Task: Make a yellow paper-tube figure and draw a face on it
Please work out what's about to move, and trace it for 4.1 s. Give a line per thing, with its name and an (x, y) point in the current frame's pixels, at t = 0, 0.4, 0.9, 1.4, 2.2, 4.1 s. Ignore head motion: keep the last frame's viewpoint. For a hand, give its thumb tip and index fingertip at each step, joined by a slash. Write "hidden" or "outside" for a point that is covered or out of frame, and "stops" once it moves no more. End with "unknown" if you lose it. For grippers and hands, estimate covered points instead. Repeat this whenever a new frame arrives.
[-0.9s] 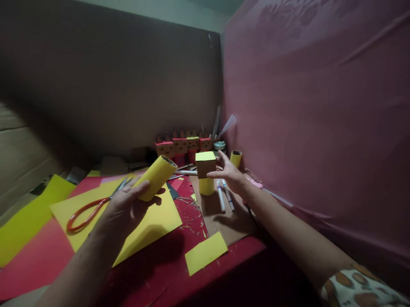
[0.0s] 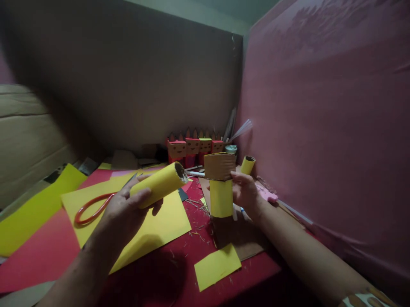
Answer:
long yellow paper tube: (168, 186) (167, 190) (172, 191) (174, 192) (174, 194) hidden
cardboard box on a yellow tube: (220, 179) (216, 186) (211, 188) (209, 190) (209, 191) hidden
right hand: (228, 173)/(217, 169) (222, 183)/(213, 170) (215, 192)/(211, 174) (212, 196)/(208, 174) (212, 196)/(208, 177) unknown

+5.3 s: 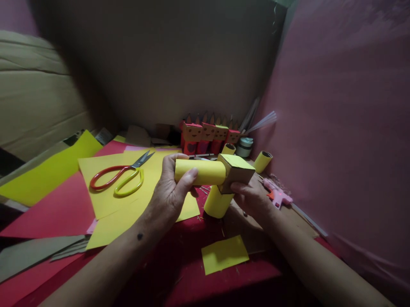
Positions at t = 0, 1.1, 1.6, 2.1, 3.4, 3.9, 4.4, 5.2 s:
long yellow paper tube: (201, 172) (241, 135) (268, 124) (245, 133) (223, 149) stops
cardboard box on a yellow tube: (231, 181) (265, 156) (287, 150) (264, 156) (245, 167) stops
short yellow paper tube: (228, 150) (228, 150) (228, 150) (228, 150) hidden (223, 168) stops
left hand: (197, 167)/(187, 161) (189, 172)/(178, 164) (221, 152)/(217, 147) (231, 155)/(227, 148) unknown
right hand: (228, 185)/(224, 164) (263, 155)/(270, 144) (283, 148)/(294, 145) (262, 154)/(271, 148) (237, 168)/(255, 152) (238, 170)/(256, 151) (247, 168)/(260, 150) (235, 170)/(253, 152)

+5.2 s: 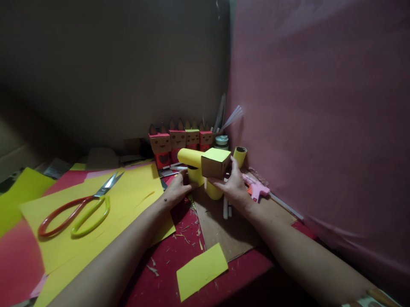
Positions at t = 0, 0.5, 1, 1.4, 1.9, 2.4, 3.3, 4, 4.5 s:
long yellow paper tube: (190, 158) (191, 158) (198, 150) (240, 116) (293, 88) (266, 104) (192, 161) stops
cardboard box on a yellow tube: (216, 170) (216, 169) (224, 163) (264, 142) (304, 133) (292, 133) (219, 176) (221, 174) (222, 174)
short yellow paper tube: (195, 176) (194, 173) (192, 171) (198, 154) (202, 150) stops
short yellow paper tube: (240, 156) (240, 156) (239, 155) (239, 155) (239, 154) (225, 163) (192, 181) (188, 180) (186, 179)
right hand: (206, 177)/(224, 152) (206, 179)/(223, 155) (215, 171)/(230, 154) (252, 148)/(263, 142) (291, 140)/(305, 119) (273, 142)/(290, 131) (207, 186)/(227, 165) (209, 187)/(227, 161) (211, 189)/(228, 160)

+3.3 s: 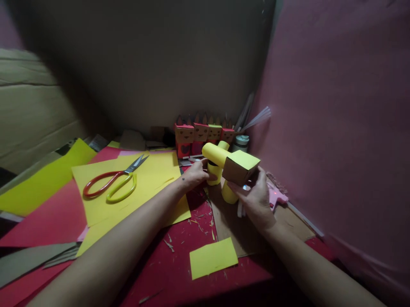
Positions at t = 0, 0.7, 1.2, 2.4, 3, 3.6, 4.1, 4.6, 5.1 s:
right hand: (227, 180)/(248, 165) (228, 182)/(248, 160) (229, 184)/(249, 159) (229, 185)/(243, 167) (230, 184)/(243, 168) (228, 191)/(234, 176) (227, 190)/(236, 173) (227, 190)/(233, 170) (228, 190)/(230, 172)

